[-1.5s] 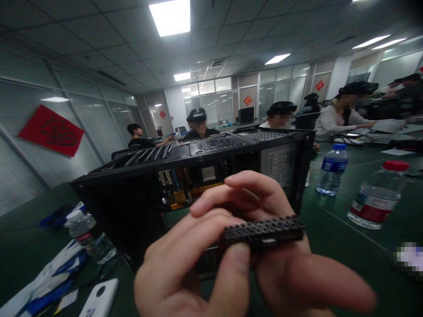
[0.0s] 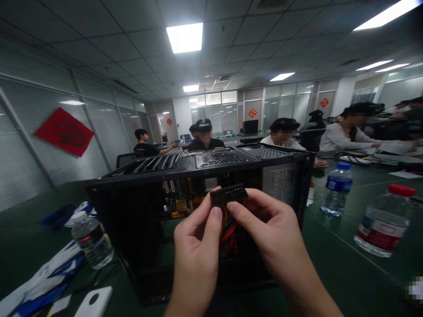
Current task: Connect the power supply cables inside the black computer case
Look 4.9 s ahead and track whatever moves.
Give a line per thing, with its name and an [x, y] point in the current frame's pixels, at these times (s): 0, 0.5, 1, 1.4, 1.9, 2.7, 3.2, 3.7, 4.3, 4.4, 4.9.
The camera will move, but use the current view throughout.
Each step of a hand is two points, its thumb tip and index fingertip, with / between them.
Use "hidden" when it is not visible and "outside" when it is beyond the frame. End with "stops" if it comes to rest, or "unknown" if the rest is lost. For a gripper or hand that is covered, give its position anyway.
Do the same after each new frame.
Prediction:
black 24-pin power connector with multicolored wires: [229, 197] [234, 202] [219, 208] [212, 215] [211, 218] stops
left hand: [218, 207]/[217, 190] [226, 226]/[222, 190] [209, 222]/[214, 227] [205, 217]/[206, 229] [208, 221]/[205, 227] [209, 222]/[211, 226] [206, 221]/[206, 226] [206, 219]/[203, 223] [210, 219]/[206, 222] [215, 220]/[212, 227] [209, 223]/[206, 222]
right hand: [226, 205]/[222, 198] [233, 212]/[235, 181] [221, 207]/[219, 194] [219, 210]/[220, 205] [217, 215]/[219, 214] [216, 215]/[222, 226] [216, 215]/[220, 225] [216, 214]/[219, 225] [218, 208]/[219, 222] [217, 208]/[219, 221] [220, 211]/[220, 223]

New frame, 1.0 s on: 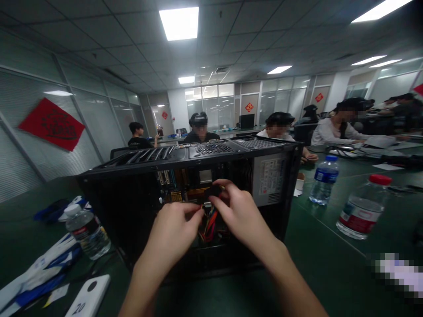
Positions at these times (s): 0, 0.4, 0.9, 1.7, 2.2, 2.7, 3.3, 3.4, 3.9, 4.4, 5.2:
black 24-pin power connector with multicolored wires: [211, 198] [206, 206] stops
left hand: [202, 211]/[207, 215] [199, 208]/[200, 219] [202, 211]/[199, 217] [203, 212]/[205, 216] [200, 211]/[200, 217] [200, 209]/[198, 214] [204, 209]/[200, 213] [208, 210]/[206, 217] [203, 213]/[200, 212] [202, 218]/[200, 218] [202, 213]/[202, 219]
right hand: [214, 197]/[212, 185] [212, 200]/[213, 196] [211, 205]/[213, 204] [210, 206]/[215, 215] [210, 205]/[214, 215] [210, 205]/[213, 214] [212, 199]/[212, 212] [211, 199]/[212, 211] [214, 201]/[214, 213] [215, 199]/[214, 210] [214, 198]/[214, 210]

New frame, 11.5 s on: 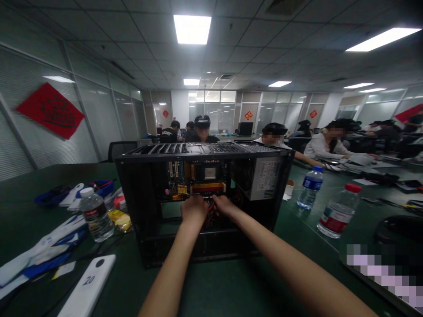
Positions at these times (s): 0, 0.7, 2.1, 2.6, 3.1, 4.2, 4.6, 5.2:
right hand: [213, 196]/[213, 206] [219, 200]/[216, 202] [219, 197]/[218, 202] [206, 199]/[203, 203] [206, 199]/[204, 203] [206, 199]/[206, 204] [206, 198]/[205, 203] [209, 213]/[205, 217]

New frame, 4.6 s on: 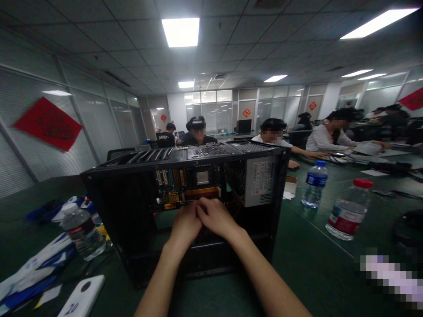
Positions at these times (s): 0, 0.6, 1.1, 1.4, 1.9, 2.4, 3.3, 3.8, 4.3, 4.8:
black 24-pin power connector with multicolored wires: [198, 208] [200, 212] [204, 218] [205, 216] [200, 208] [183, 209] [197, 187] [199, 188] [202, 186] [203, 185]
left hand: [195, 212]/[200, 209] [195, 213]/[198, 214] [198, 213]/[200, 212] [199, 215]/[202, 214] [193, 199]/[196, 212] [175, 198]/[176, 200] [190, 210]/[188, 190] [194, 202]/[187, 184] [198, 201]/[194, 184] [200, 199]/[194, 182]
right hand: [199, 207]/[198, 212] [204, 222]/[201, 226] [206, 244]/[210, 245] [206, 235]/[207, 236] [204, 185]/[204, 201] [178, 226]/[190, 227] [196, 194]/[196, 200] [196, 192]/[193, 202] [196, 192]/[196, 202] [197, 192]/[195, 198]

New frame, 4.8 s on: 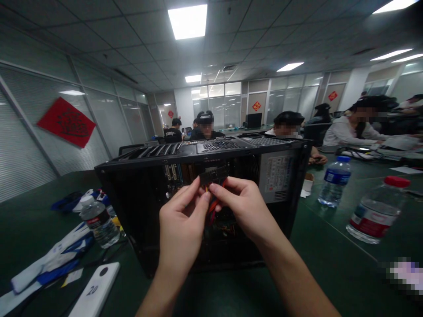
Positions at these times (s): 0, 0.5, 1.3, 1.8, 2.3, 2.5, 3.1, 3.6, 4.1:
black 24-pin power connector with multicolored wires: [213, 180] [215, 179] [222, 183] [211, 206] [213, 205] [213, 205] [211, 205] [211, 207] [212, 208]
left hand: [211, 194]/[204, 177] [207, 196]/[207, 176] [208, 197]/[211, 184] [200, 205]/[203, 209] [207, 209]/[206, 213] [205, 208]/[204, 212] stops
right hand: [207, 187]/[205, 193] [208, 187]/[208, 194] [208, 185]/[213, 192] [218, 197]/[224, 209] [218, 198]/[223, 205] [216, 198]/[221, 207] [215, 201]/[217, 208] [213, 200]/[211, 206] [214, 200]/[213, 206]

